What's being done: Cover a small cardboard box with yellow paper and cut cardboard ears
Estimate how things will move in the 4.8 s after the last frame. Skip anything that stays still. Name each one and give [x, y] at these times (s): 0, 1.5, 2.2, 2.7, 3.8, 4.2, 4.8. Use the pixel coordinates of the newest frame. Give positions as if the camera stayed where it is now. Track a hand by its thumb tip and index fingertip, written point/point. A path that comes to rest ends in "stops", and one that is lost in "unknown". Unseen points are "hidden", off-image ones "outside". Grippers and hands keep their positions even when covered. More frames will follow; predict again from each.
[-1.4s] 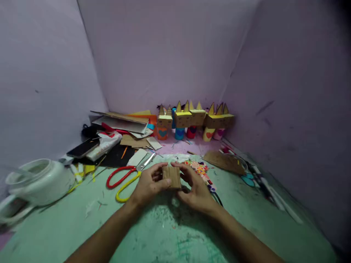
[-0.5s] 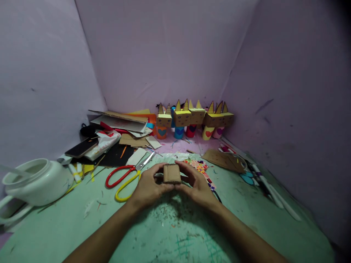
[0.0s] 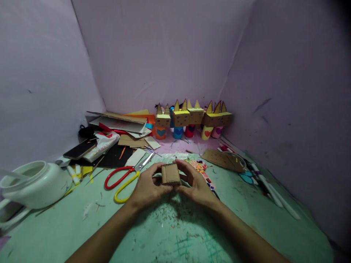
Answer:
left hand: [174, 188]/[169, 167] [166, 188]/[171, 169] [161, 187]/[167, 181] [164, 180]/[163, 171] [164, 174]/[162, 160] [168, 173]/[169, 164] [176, 184]/[178, 175]
right hand: [174, 188]/[175, 162] [173, 189]/[173, 179] [172, 190]/[168, 178] [169, 189]/[172, 164] [173, 183]/[175, 159] stops

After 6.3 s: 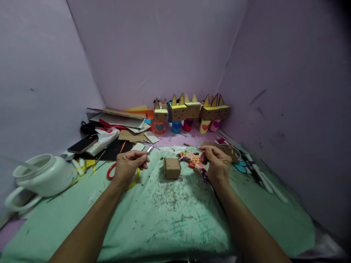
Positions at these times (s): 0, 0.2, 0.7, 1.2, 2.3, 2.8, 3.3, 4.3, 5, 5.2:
small cardboard box: [172, 168] [172, 168] [178, 158] [171, 168] [169, 169] [170, 170] [169, 165] [160, 157] [166, 162] [168, 166]
left hand: [149, 156]/[149, 155] [144, 156]/[142, 163] [159, 160]/[151, 160] [173, 179]/[172, 164] [156, 182]/[170, 158] [158, 175]/[169, 167] [166, 174]/[164, 153] [153, 155]/[157, 152] [166, 168]/[162, 154] [169, 177]/[168, 159]
right hand: [206, 147]/[200, 149] [216, 143]/[207, 156] [182, 159]/[177, 150] [174, 173]/[172, 160] [183, 175]/[177, 167] [180, 163]/[173, 157] [179, 175]/[171, 157] [188, 152]/[181, 153] [181, 166]/[179, 150] [181, 173]/[177, 155]

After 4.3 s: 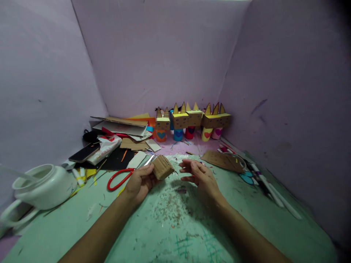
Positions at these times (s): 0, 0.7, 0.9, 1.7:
small cardboard box: [162, 167] [169, 173] [171, 176] [173, 177]
left hand: [155, 165]/[160, 161] [169, 179]/[165, 164] [172, 189]/[170, 169] [153, 167]/[152, 159]
right hand: [191, 162]/[184, 163] [184, 177]/[182, 160] [185, 184]/[180, 165] [201, 158]/[193, 164]

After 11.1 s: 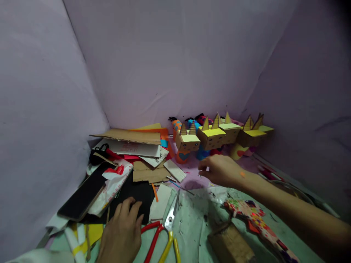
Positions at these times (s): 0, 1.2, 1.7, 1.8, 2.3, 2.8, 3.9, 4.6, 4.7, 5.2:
small cardboard box: [230, 245] [230, 245] [230, 245] [230, 245] [216, 235] [220, 240] stops
stack of brown and white cardboard sheets: [132, 142] hidden [131, 148] [131, 148] [131, 148] [131, 148] [129, 141] [126, 128] stops
left hand: [136, 213]/[140, 203] [139, 214]/[143, 204] [140, 213]/[143, 204] [140, 214]/[143, 204] [118, 205]/[121, 198] [120, 232]/[118, 217] [151, 159]/[152, 156] [141, 135]/[141, 131] [141, 134]/[140, 130] [142, 132]/[141, 128]

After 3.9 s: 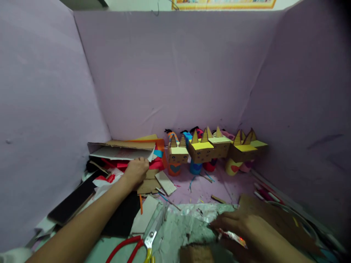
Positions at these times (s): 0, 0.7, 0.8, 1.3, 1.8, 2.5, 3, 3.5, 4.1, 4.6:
stack of brown and white cardboard sheets: [122, 150] [121, 139] [122, 139] [122, 138] [122, 149] [126, 152] [126, 152] [124, 149] [124, 150] [126, 153]
flat brown cardboard piece: [149, 183] [149, 183] [141, 182] [143, 183] [140, 173] [187, 200] [183, 205] [195, 195] stops
black paper sheet: [122, 213] [122, 213] [122, 213] [122, 213] [122, 213] [122, 213] [128, 212] [121, 190] [119, 192] [125, 207]
small pink paper scrap: hidden hidden hidden hidden hidden hidden hidden [146, 174] [145, 175] [153, 179]
left hand: [142, 169]/[145, 166] [135, 145]/[135, 142] [134, 144]/[135, 141] [136, 142]/[136, 139] [133, 161]/[134, 158] [139, 168]/[135, 166] [145, 178]/[145, 167] [135, 167]/[135, 167] [135, 167]/[136, 166] [144, 173]/[141, 176]
right hand: [225, 239]/[210, 235] [160, 197]/[155, 194] [154, 185]/[151, 182] [140, 176]/[140, 171] [146, 184]/[139, 178] [207, 210]/[186, 197] [184, 197]/[178, 197] [152, 183]/[151, 178] [148, 180]/[150, 171] [160, 185]/[159, 182]

